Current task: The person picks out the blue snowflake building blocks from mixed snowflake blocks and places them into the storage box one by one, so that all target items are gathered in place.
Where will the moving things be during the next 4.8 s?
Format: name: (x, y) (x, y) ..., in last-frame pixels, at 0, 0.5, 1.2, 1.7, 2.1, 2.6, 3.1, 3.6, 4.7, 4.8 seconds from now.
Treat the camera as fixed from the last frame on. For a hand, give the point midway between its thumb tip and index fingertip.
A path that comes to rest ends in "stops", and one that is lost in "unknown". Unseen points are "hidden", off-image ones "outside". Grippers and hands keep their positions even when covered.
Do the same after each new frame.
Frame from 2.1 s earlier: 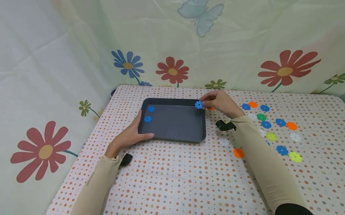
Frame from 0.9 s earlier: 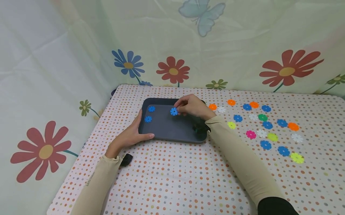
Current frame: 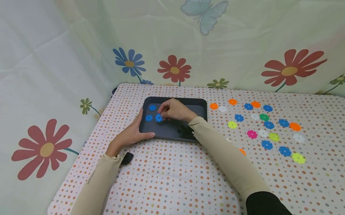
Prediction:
blue snowflake block: (159, 118) (152, 122) (147, 126) stops
right hand: (168, 115) (161, 120) (156, 123) (156, 125) (157, 122) (160, 116) (171, 108) (188, 101) (224, 100) (227, 101)

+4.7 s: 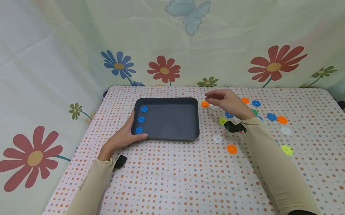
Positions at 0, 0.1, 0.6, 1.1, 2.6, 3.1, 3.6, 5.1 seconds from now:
blue snowflake block: (229, 115) (229, 115) (229, 115) (229, 115) (229, 113) (228, 114) (224, 111) (198, 104)
right hand: (214, 98) (216, 99) (225, 103) (232, 108) (237, 113) (237, 110) (232, 108) (207, 101)

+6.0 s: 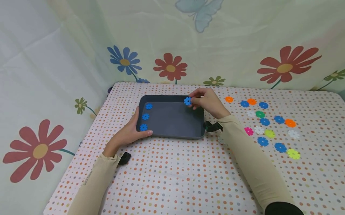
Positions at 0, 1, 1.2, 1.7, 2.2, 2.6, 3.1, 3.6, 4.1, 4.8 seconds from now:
blue snowflake block: (188, 102) (171, 101) (167, 102) (162, 105) stops
right hand: (197, 99) (179, 99) (176, 100) (171, 102) (169, 103) (170, 103) (171, 103) (173, 103) (177, 103) (181, 96)

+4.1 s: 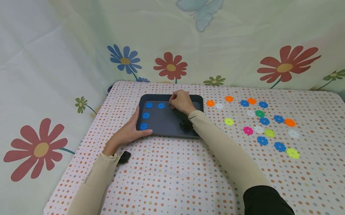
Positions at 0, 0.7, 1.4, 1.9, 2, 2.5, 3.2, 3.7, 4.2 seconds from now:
right hand: (177, 102) (182, 96) (202, 91) (218, 89) (220, 90) (231, 91) (246, 96) (251, 101) (252, 104)

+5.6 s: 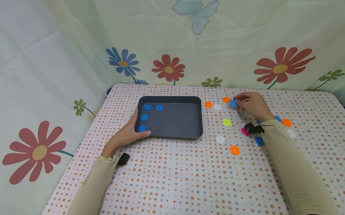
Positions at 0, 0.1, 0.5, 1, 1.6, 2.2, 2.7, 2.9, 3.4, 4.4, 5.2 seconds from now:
blue snowflake block: (233, 103) (232, 103) (226, 103) (218, 101) (205, 100) (192, 102) (182, 104) (177, 104) (167, 107) (158, 116) (158, 116)
right hand: (243, 101) (241, 101) (235, 100) (227, 98) (214, 97) (202, 100) (191, 102) (186, 102) (176, 105) (167, 113) (167, 114)

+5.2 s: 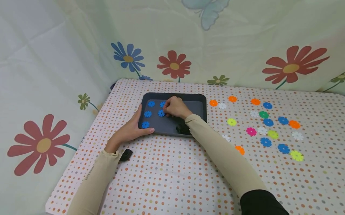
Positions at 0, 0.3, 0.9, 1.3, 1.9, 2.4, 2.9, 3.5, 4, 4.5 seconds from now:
right hand: (171, 111) (172, 111) (173, 109) (180, 104) (201, 96) (224, 88) (251, 86) (270, 90) (276, 94) (280, 101)

